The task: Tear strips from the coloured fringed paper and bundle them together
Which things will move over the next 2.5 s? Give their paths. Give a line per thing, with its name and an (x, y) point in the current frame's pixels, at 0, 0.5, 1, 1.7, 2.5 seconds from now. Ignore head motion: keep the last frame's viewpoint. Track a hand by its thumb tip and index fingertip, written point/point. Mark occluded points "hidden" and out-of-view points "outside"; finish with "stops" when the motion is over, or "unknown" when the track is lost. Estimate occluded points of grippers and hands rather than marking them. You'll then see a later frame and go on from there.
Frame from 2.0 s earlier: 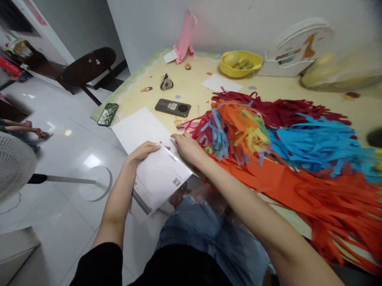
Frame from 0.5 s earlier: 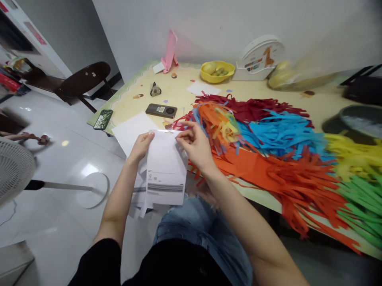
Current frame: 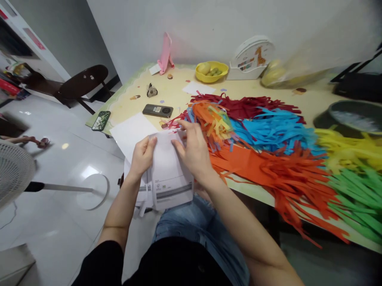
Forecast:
white packet printed with tassel garlands: (171, 169) (176, 169) (141, 132) (158, 144) (155, 136)
multicoloured bundle of paper strips: (210, 123) (210, 123) (210, 123) (203, 119) (194, 162)
small pink clip: (174, 133) (166, 129) hidden hidden hidden
left hand: (159, 137)/(155, 150) (152, 139)/(153, 138) (116, 134)/(124, 130) (175, 160)/(175, 151) (173, 156)/(177, 145)
right hand: (176, 138)/(177, 121) (178, 142)/(179, 136) (155, 136)/(154, 117) (217, 121)/(207, 105) (201, 156)/(183, 147)

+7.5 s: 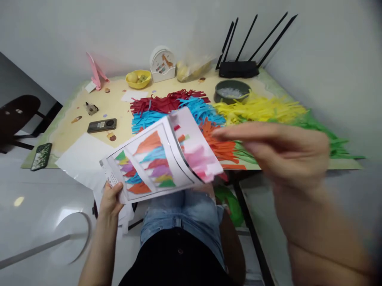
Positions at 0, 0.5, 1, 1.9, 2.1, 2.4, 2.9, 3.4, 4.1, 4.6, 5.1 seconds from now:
white packet printed with tassel garlands: (160, 159) (197, 163) (179, 164) (189, 185) (178, 174) (187, 175) (188, 193) (189, 197) (193, 201) stops
left hand: (124, 182)/(121, 168) (163, 190)/(154, 169) (174, 181)/(166, 172) (184, 197)/(178, 189) (176, 188)/(170, 183) (175, 178)/(165, 163) (165, 165)/(168, 166) (172, 168)/(169, 166) (183, 173)/(190, 168) (188, 171)/(193, 167) (188, 171)/(197, 165)
right hand: (233, 152)/(222, 147) (201, 166)/(204, 155) (191, 179)/(193, 167) (188, 173)/(181, 183) unknown

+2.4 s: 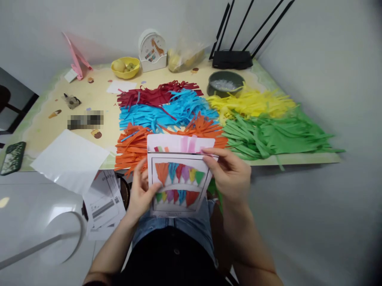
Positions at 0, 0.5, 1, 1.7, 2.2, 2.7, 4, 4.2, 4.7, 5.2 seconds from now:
white packet printed with tassel garlands: (178, 177) (179, 196) (180, 201) (185, 205) (184, 206) (185, 206) (188, 207) (187, 206) (186, 208) (184, 210)
left hand: (165, 181)/(155, 163) (155, 166)/(158, 167) (162, 170)/(159, 166) (174, 176)/(181, 169) (179, 172)/(185, 167) (179, 172)/(189, 165) (179, 177)/(180, 176) (175, 175)/(177, 173) (172, 178)/(171, 176) (166, 178)/(170, 178)
right hand: (201, 157)/(201, 153) (198, 167)/(198, 161) (198, 171)/(198, 168) (202, 175)/(192, 170) (201, 176)/(190, 173) (204, 176)/(193, 172) (200, 182)/(189, 178) (201, 182)/(189, 178) (200, 181)/(190, 178) (197, 183)/(186, 180)

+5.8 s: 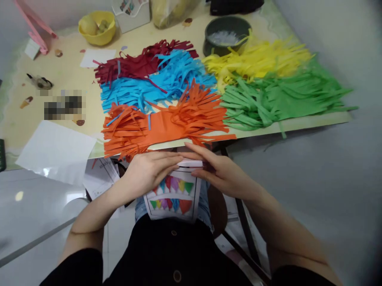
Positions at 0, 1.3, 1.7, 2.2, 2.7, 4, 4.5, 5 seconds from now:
white packet printed with tassel garlands: (174, 192) (181, 192) (163, 193) (115, 192) (88, 201) (98, 196) (100, 196) (110, 195)
small clip: hidden hidden hidden hidden hidden (80, 141) (76, 132) (102, 169)
left hand: (178, 168)/(185, 160) (189, 172)/(197, 164) (153, 172)/(162, 163) (109, 187)/(110, 178) (84, 189)/(90, 184) (99, 173)/(103, 172) (97, 172)/(101, 170) (99, 178)/(104, 171)
right hand: (190, 170)/(178, 145) (188, 170)/(180, 139) (177, 167)/(166, 166) (131, 178)/(114, 178) (86, 149)/(82, 138) (88, 142)/(79, 142) (78, 135)/(72, 126) (103, 169)/(95, 144)

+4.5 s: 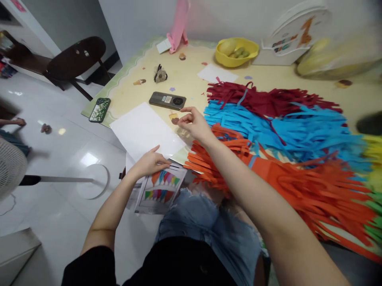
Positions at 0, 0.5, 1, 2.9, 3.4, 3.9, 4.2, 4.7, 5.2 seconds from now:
white packet printed with tassel garlands: (160, 189) (225, 223) (299, 265) (349, 275) hidden hidden hidden hidden hidden
blank white sheet: (145, 133) (145, 133) (145, 133) (145, 133) (150, 130) (155, 123) (164, 117) stops
small clip: (178, 122) (275, 207) (333, 238) hidden hidden hidden hidden hidden hidden
left hand: (169, 167)/(171, 166) (222, 195)/(225, 189) (300, 225)/(289, 216) (344, 260)/(370, 251) (181, 153)/(179, 143) (176, 126)/(170, 123) (245, 163)/(250, 154) (270, 192)/(263, 174) (274, 184)/(266, 176)
right hand: (178, 125)/(178, 114) (272, 205)/(294, 178) (331, 241)/(356, 222) (364, 270)/(367, 246) unknown

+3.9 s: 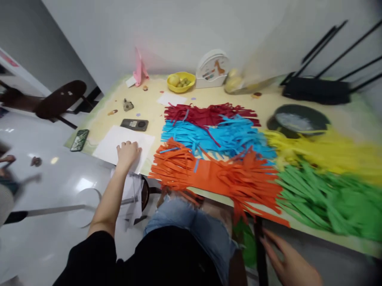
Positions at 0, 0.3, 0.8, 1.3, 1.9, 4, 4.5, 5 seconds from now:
orange fringed paper sheet: (207, 172) (207, 172) (212, 171) (214, 169) (212, 168) (200, 169) (200, 169) (206, 171)
left hand: (142, 148)/(139, 146) (188, 170)/(192, 162) (211, 189)/(207, 176) (211, 182)/(208, 177) (206, 174)/(203, 173) unknown
right hand: (255, 229)/(248, 218) (223, 191)/(214, 181) (227, 185)/(224, 188) (231, 187)/(229, 187) (216, 192)/(210, 186) unknown

